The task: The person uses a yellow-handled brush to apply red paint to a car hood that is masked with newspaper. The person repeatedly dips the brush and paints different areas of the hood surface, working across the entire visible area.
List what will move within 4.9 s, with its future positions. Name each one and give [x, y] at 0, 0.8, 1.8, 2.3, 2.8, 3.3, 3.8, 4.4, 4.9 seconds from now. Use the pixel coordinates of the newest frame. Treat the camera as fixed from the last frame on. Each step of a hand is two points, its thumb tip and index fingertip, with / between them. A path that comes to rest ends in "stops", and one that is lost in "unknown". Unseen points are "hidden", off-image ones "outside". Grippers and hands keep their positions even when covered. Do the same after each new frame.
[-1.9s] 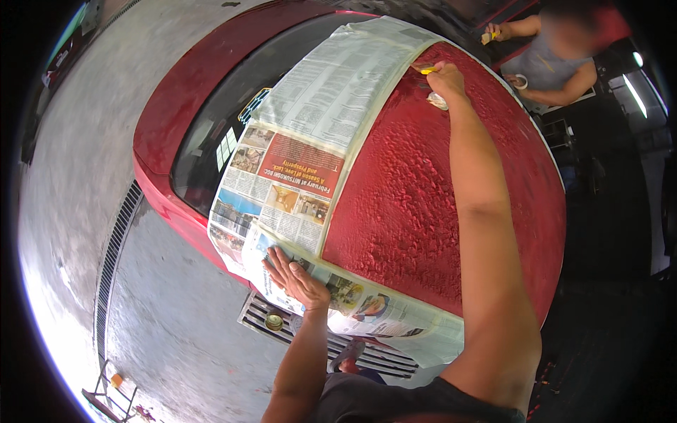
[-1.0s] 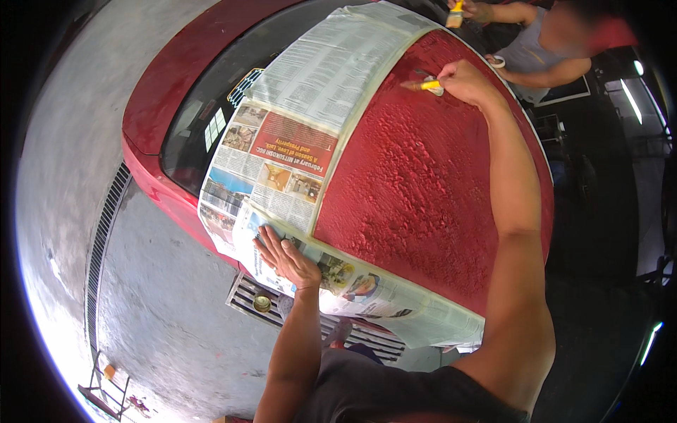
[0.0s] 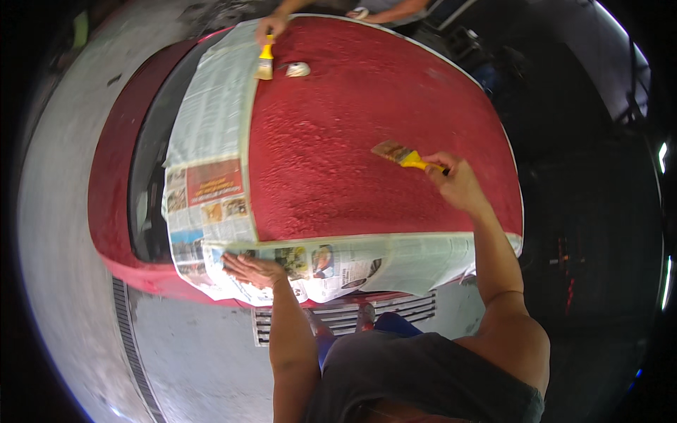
yellow-handled paintbrush: [408, 159] [484, 232] [468, 215] [496, 223] [522, 247] [525, 258] [506, 252] [512, 257] [456, 231]
left hand: [240, 257]/[224, 252] [233, 245]/[215, 246] [231, 352]/[224, 354] [292, 360]/[284, 360] [302, 340]/[296, 340] [300, 348]/[292, 346] [300, 341]/[291, 340] [306, 351]/[294, 346] [295, 366]/[295, 366]
right hand: [430, 170]/[427, 163] [490, 245]/[491, 238] [467, 225]/[470, 221] [496, 234]/[493, 230] [520, 258]/[516, 259] [523, 268]/[519, 268] [504, 266]/[498, 264] [508, 271]/[505, 265] [460, 243]/[461, 228]

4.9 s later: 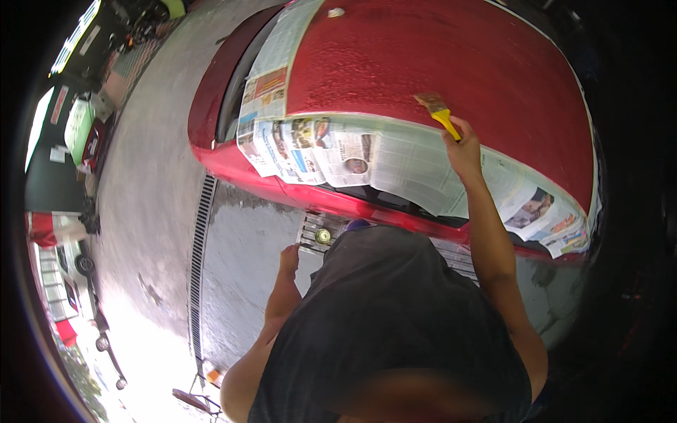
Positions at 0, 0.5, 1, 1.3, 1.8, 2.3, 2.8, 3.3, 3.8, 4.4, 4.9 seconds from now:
yellow-handled paintbrush: [441, 116] [303, 99] [346, 105] [440, 128] [535, 169] [589, 234] [584, 253] [592, 240] [584, 211] [570, 190] [568, 192]
left hand: [296, 244]/[299, 248] [289, 280]/[293, 284] [279, 255]/[283, 259] [277, 234]/[279, 238] [324, 193]/[304, 191] [401, 128]/[377, 138] [406, 133]/[383, 142] [401, 126]/[379, 137] [447, 136]/[420, 144] [451, 140]/[433, 143] [425, 133]/[403, 142]
right hand: [446, 130]/[451, 116] [310, 107]/[306, 100] [355, 117]/[355, 111] [437, 146]/[442, 140] [533, 192]/[531, 184] [585, 253]/[583, 241] [576, 265]/[576, 259] [584, 258]/[585, 249] [582, 220]/[582, 218] [566, 200]/[567, 195] [565, 209]/[567, 202]

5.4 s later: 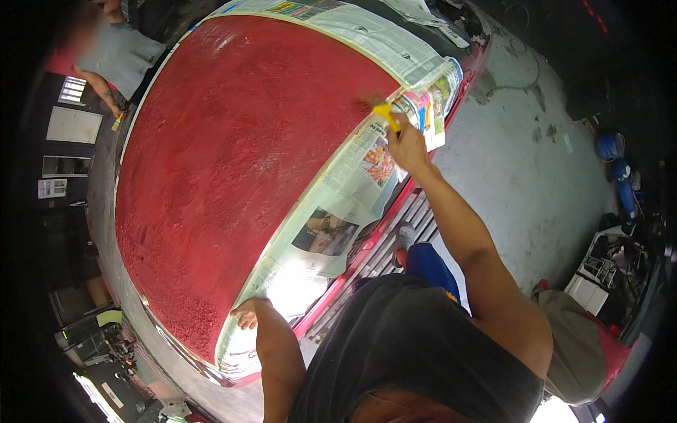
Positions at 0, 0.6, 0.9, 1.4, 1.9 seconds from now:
yellow-handled paintbrush: [383, 110] [400, 106] [415, 97] [407, 97] [419, 76]
right hand: [389, 130]/[392, 118] [409, 124]/[412, 113] [426, 115]/[426, 108] [423, 101]/[418, 98] [437, 84]/[434, 79]

